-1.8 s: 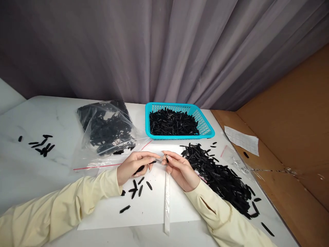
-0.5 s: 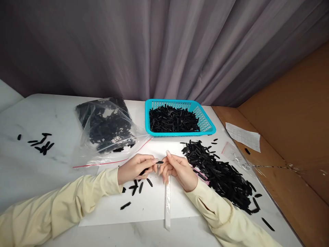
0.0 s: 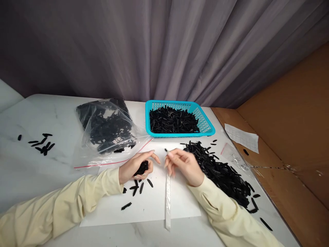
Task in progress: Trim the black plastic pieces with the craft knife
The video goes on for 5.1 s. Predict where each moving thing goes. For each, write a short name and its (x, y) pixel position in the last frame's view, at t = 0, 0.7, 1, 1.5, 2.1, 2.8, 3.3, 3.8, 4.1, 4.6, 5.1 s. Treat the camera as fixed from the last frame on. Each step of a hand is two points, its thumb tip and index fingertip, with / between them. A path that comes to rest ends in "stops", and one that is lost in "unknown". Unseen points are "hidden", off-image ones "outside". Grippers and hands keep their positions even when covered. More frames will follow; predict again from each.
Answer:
left hand: (154, 150)/(159, 163) (155, 150)/(162, 151) (153, 147)/(161, 148) (153, 146)/(164, 159) (158, 154)/(160, 163) (154, 155)/(161, 151) (154, 153)/(161, 151) (149, 157)/(161, 151) (146, 164)/(160, 154) stops
right hand: (170, 150)/(168, 159) (148, 169)/(146, 171) (151, 167)/(144, 167) (148, 171)/(147, 172) (156, 159)/(160, 158) (157, 158)/(155, 167) (160, 153)/(158, 161) (153, 158)/(152, 156) (147, 174)/(146, 171) (151, 172)/(149, 172) (149, 172)/(149, 173)

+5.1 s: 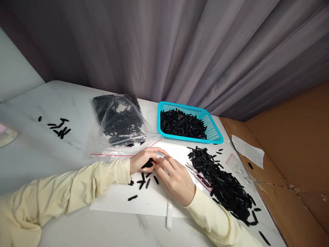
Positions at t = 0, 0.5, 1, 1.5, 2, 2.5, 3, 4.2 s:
white-wrapped craft knife: (170, 198) (170, 198) (170, 198) (170, 198) (170, 198) (170, 198) (170, 198) (194, 168)
handful of black plastic pieces: (148, 163) (149, 167) (153, 162) (152, 169) (152, 167) (151, 169) (152, 170) (150, 169)
black plastic piece: hidden (166, 169) (167, 166) (164, 165) (166, 166) (165, 166) (165, 167) (181, 157)
left hand: (156, 161)/(169, 155) (161, 159)/(168, 161) (167, 161)/(169, 158) (165, 160)/(170, 157) (167, 161)/(170, 155) (164, 160)/(170, 156) (167, 162)/(171, 159) (183, 154)/(196, 140)
right hand: (158, 169)/(156, 170) (173, 171)/(165, 169) (170, 170)/(165, 167) (170, 170)/(165, 168) (170, 171)/(165, 171) (169, 171)/(165, 170) (168, 172)/(164, 173) (175, 169)/(176, 175)

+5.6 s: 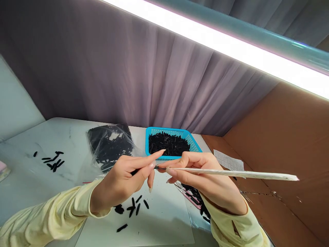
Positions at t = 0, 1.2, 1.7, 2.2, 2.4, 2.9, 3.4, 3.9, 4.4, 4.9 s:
white-wrapped craft knife: (221, 172) (230, 182) (221, 171) (223, 173) (225, 180) (198, 200) (226, 181) (167, 209) (165, 213) (165, 213)
handful of black plastic pieces: (135, 172) (136, 168) (136, 169) (136, 170) (136, 171) (138, 170) (140, 163) (145, 173) (149, 181) (144, 183)
left hand: (150, 164)/(166, 148) (150, 159)/(163, 145) (149, 161)/(163, 147) (150, 162)/(164, 147) (150, 163)/(163, 146) (150, 161)/(163, 146) (154, 153)/(162, 142) (165, 141)/(169, 150) (157, 169)/(160, 166) (150, 173)/(152, 173)
right hand: (170, 171)/(180, 181) (170, 159)/(173, 168) (169, 165)/(178, 175) (167, 166)/(178, 175) (165, 166)/(176, 178) (162, 166)/(161, 175) (171, 161)/(170, 169) (163, 183)/(159, 185) (158, 192)/(152, 187) (150, 191)/(144, 188)

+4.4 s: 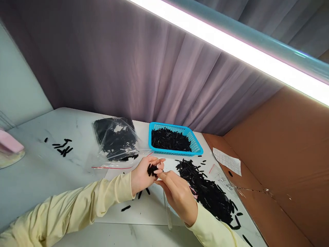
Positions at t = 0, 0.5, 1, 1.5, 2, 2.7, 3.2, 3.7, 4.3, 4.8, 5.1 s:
handful of black plastic pieces: (152, 170) (147, 172) (134, 189) (130, 185) (138, 189) (145, 176) (140, 180) (142, 173) (137, 161) stops
small cluster of black plastic pieces: (141, 193) (141, 193) (134, 190) (130, 185) (138, 189) hidden hidden hidden hidden hidden hidden
left hand: (159, 160)/(163, 157) (153, 163)/(155, 164) (140, 177)/(147, 181) (129, 204)/(135, 171) (146, 195)/(148, 183) (156, 171)/(145, 178) (155, 166)/(150, 171) (150, 164)/(146, 166) (148, 153)/(144, 151) (146, 155)/(139, 154) (146, 155)/(139, 154)
right hand: (161, 180)/(155, 175) (153, 178)/(147, 176) (141, 210)/(142, 177) (150, 187)/(146, 165) (174, 185)/(172, 173) (174, 182)/(170, 177) (139, 194)/(138, 176) (145, 179)/(140, 171) (125, 183)/(128, 178) (135, 182)/(129, 177) (141, 179)/(131, 173)

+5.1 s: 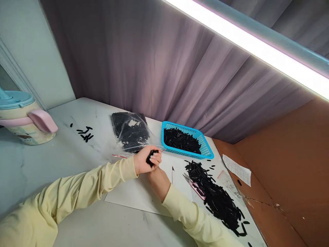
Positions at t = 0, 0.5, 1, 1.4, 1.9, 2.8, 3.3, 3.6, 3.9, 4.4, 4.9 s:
handful of black plastic pieces: (152, 157) (156, 171) (156, 169) (156, 168) (159, 166) (161, 167) (161, 165) (161, 164) (162, 164) (161, 170) (159, 168)
black plastic piece: hidden hidden hidden (173, 163) (177, 165) (173, 165) (173, 167) (174, 166) (174, 166) (183, 155) hidden
left hand: (161, 151)/(155, 149) (163, 163)/(159, 162) unknown
right hand: (152, 173)/(144, 166) (167, 165)/(164, 164) (161, 168)/(156, 168) (175, 164)/(172, 160) (180, 164)/(177, 162) (179, 163)/(175, 164) (177, 164)/(173, 174) (177, 165)/(174, 172) (178, 166)/(176, 171) (187, 156)/(186, 159) (169, 168)/(166, 168)

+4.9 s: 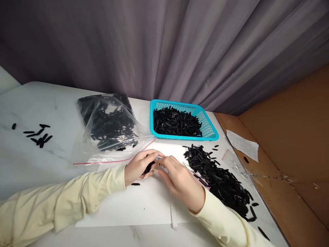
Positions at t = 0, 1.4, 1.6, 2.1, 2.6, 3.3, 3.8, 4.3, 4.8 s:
handful of black plastic pieces: (149, 167) (148, 160) (148, 164) (149, 170) (148, 169) (148, 169) (144, 156) (146, 162) (148, 169)
black plastic piece: hidden (161, 159) (161, 159) (161, 159) (161, 159) (161, 159) (161, 159) (164, 163) (166, 164)
left hand: (160, 152)/(164, 157) (164, 156)/(155, 166) (162, 162)/(163, 164) (162, 168)/(168, 162) (161, 165)/(166, 161) (160, 165)/(167, 159) (157, 152)/(160, 147) unknown
right hand: (161, 168)/(157, 167) (168, 168)/(167, 166) (172, 164)/(170, 163) (173, 163)/(171, 164) (174, 161)/(172, 162) (170, 167)/(170, 161) (176, 143)/(173, 141) (165, 160)/(158, 158) (170, 165)/(171, 163)

